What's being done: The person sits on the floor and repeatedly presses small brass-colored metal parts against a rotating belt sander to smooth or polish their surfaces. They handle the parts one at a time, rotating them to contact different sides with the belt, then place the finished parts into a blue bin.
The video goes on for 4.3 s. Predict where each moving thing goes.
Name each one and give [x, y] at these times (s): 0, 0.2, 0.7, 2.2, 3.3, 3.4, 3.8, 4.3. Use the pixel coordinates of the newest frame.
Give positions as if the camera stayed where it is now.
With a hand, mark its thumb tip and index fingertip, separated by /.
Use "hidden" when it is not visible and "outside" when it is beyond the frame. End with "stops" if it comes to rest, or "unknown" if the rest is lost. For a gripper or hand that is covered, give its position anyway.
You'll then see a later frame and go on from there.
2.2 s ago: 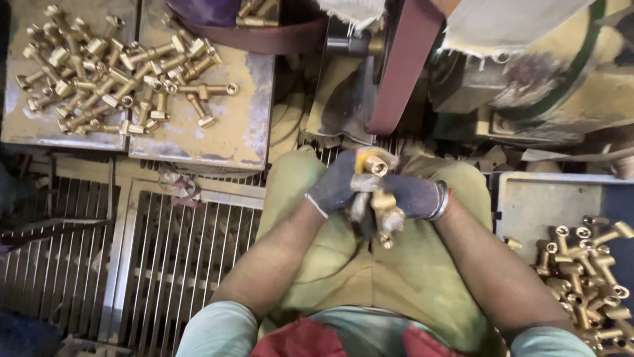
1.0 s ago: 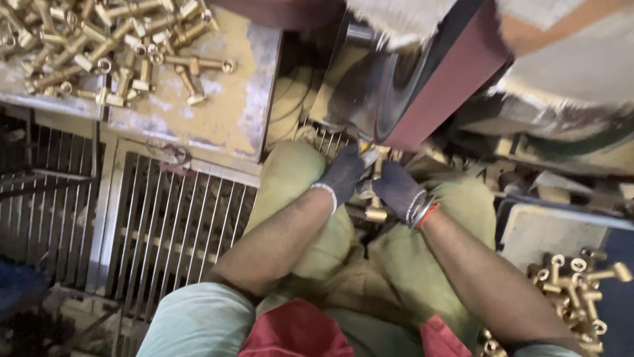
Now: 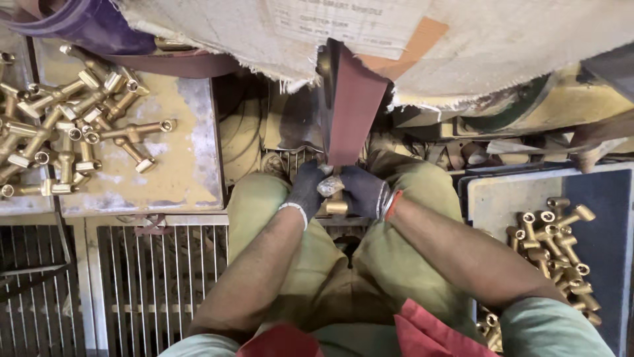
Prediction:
brass T-shaped pipe fitting: [337, 185] [341, 195] [339, 194] [333, 215] [328, 210] [326, 209] [327, 195] [332, 205]
left hand: [332, 164]/[338, 162] [336, 164]/[337, 158] [331, 169]/[332, 161] [328, 200]/[336, 187] [324, 188]/[329, 176] [321, 185]/[325, 177] [320, 176]/[324, 179] [331, 184]/[333, 172]
right hand: [326, 210]/[322, 195] [330, 204]/[333, 193] [333, 207]/[332, 194] [336, 219]/[329, 207] [323, 220]/[314, 201] [314, 227]/[308, 204] [327, 207]/[321, 202] [321, 216]/[315, 195]

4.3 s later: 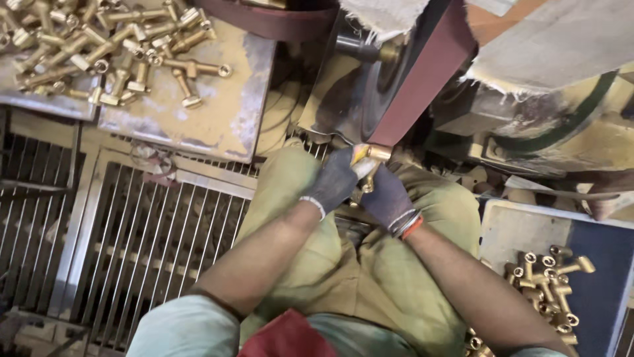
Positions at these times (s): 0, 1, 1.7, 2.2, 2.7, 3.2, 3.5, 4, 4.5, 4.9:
brass T-shaped pipe fitting: [368, 180] [379, 179] [381, 178] [376, 171] [376, 175] [372, 182] [364, 187] [363, 187] [362, 184] [357, 186]
left hand: [372, 160]/[377, 150] [378, 161]/[380, 142] [386, 159]/[384, 141] [377, 148]/[378, 154] [377, 154]/[372, 142] [375, 157]/[376, 153] [365, 161]/[363, 158] [363, 160]/[363, 157] [363, 155]/[365, 155] [360, 151]/[362, 151]
right hand: [353, 189]/[354, 166] [362, 192]/[369, 175] [371, 184]/[369, 174] [368, 171]/[361, 160] [374, 182]/[364, 167] [359, 193]/[355, 178] [352, 193]/[347, 178] [350, 205]/[343, 182] [352, 193]/[346, 174] [350, 193]/[346, 173]

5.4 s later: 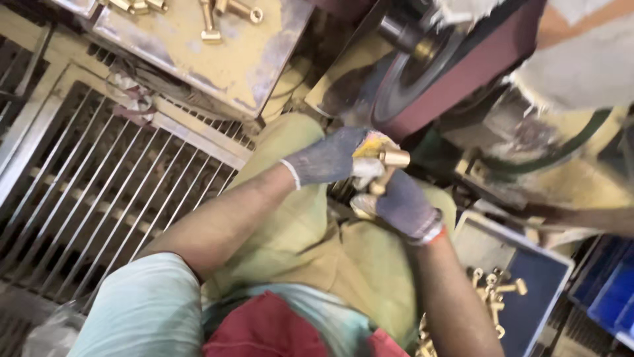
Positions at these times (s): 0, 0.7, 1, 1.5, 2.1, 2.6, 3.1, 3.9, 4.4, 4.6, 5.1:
brass T-shaped pipe fitting: [380, 182] [448, 157] [419, 132] [412, 134] [458, 218] [423, 138] [412, 138] [374, 225] [450, 163] [431, 144] [415, 135]
left hand: [374, 170]/[394, 162] [400, 168]/[408, 144] [386, 137]/[387, 138] [381, 130]/[384, 131] [398, 214]/[413, 178] [389, 149]/[385, 151] [385, 134]/[383, 133] [373, 206]/[390, 193] [405, 173]/[412, 149] [395, 151]/[396, 139] [386, 131]/[385, 133]
right hand: [356, 207]/[358, 186] [445, 150]/[427, 150] [421, 124]/[413, 122] [419, 125]/[413, 130] [470, 211]/[441, 194] [433, 123]/[421, 134] [423, 130]/[405, 136] [379, 241]/[364, 218] [479, 158]/[436, 155] [453, 130]/[420, 139] [426, 122]/[410, 121]

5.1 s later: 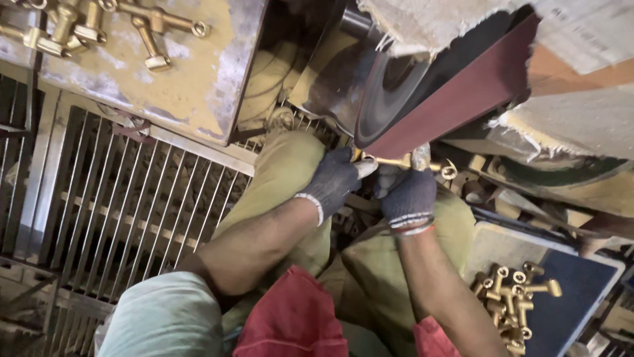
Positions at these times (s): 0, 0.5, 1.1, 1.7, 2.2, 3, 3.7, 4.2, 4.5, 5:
brass T-shaped pipe fitting: [408, 164] [431, 210] [415, 176] [406, 174] [432, 228] hidden hidden hidden hidden hidden
left hand: [374, 161]/[374, 161] [382, 224]/[381, 210] [377, 191]/[375, 187] [374, 177]/[375, 177] [370, 243]/[384, 207] [208, 96]/[217, 88] [268, 158]/[268, 143] [288, 168]/[305, 165] [383, 225]/[397, 226] [376, 222]/[390, 207]
right hand: [420, 148]/[402, 147] [461, 216]/[417, 204] [424, 169]/[404, 180] [414, 163]/[402, 162] [434, 248]/[409, 223] [457, 246]/[456, 245] [463, 274]/[472, 274] outside outside outside

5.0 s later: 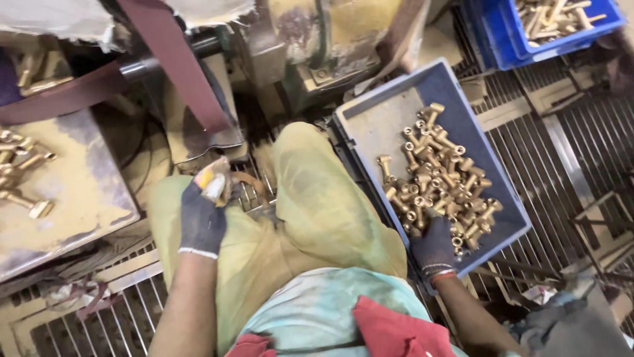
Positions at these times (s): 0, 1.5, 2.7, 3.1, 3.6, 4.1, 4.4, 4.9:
brass T-shaped pipe fitting: [426, 216] [220, 171] [206, 175] [223, 181] [209, 173] [218, 177] [250, 148] [232, 145]
left hand: [219, 178]/[221, 161] [200, 148]/[200, 147] [197, 158]/[202, 154] [203, 164]/[211, 166] [192, 158]/[188, 150] [222, 165]/[217, 156] [243, 130]/[244, 137] [228, 152]/[227, 142]
right hand: [412, 228]/[429, 211] [222, 174]/[220, 175] [200, 194]/[190, 184] [220, 187]/[208, 183] [210, 187]/[201, 175] [207, 184]/[194, 179] [168, 195]/[160, 184] [189, 189]/[186, 171]

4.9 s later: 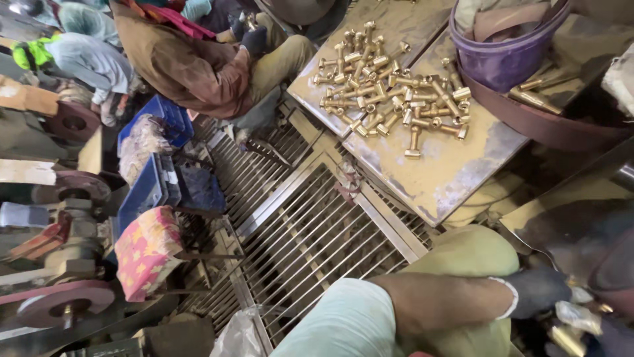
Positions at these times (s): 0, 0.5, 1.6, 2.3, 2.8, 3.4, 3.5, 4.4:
brass T-shaped pipe fitting: [584, 322] outside [542, 314] [531, 313] [532, 320] [538, 325] [533, 321] [563, 354]
left hand: [563, 309]/[576, 304] [567, 331]/[591, 322] [547, 298]/[549, 300] [552, 297]/[569, 301] [537, 292]/[539, 298] [551, 299]/[553, 307] [557, 298]/[562, 304] outside/[609, 345]
right hand: [504, 278]/[522, 267] outside/[528, 346] [528, 309]/[520, 297] [510, 314]/[522, 297] [516, 318]/[513, 310] [520, 320]/[516, 308] [512, 323]/[518, 304] [527, 347]/[535, 333]

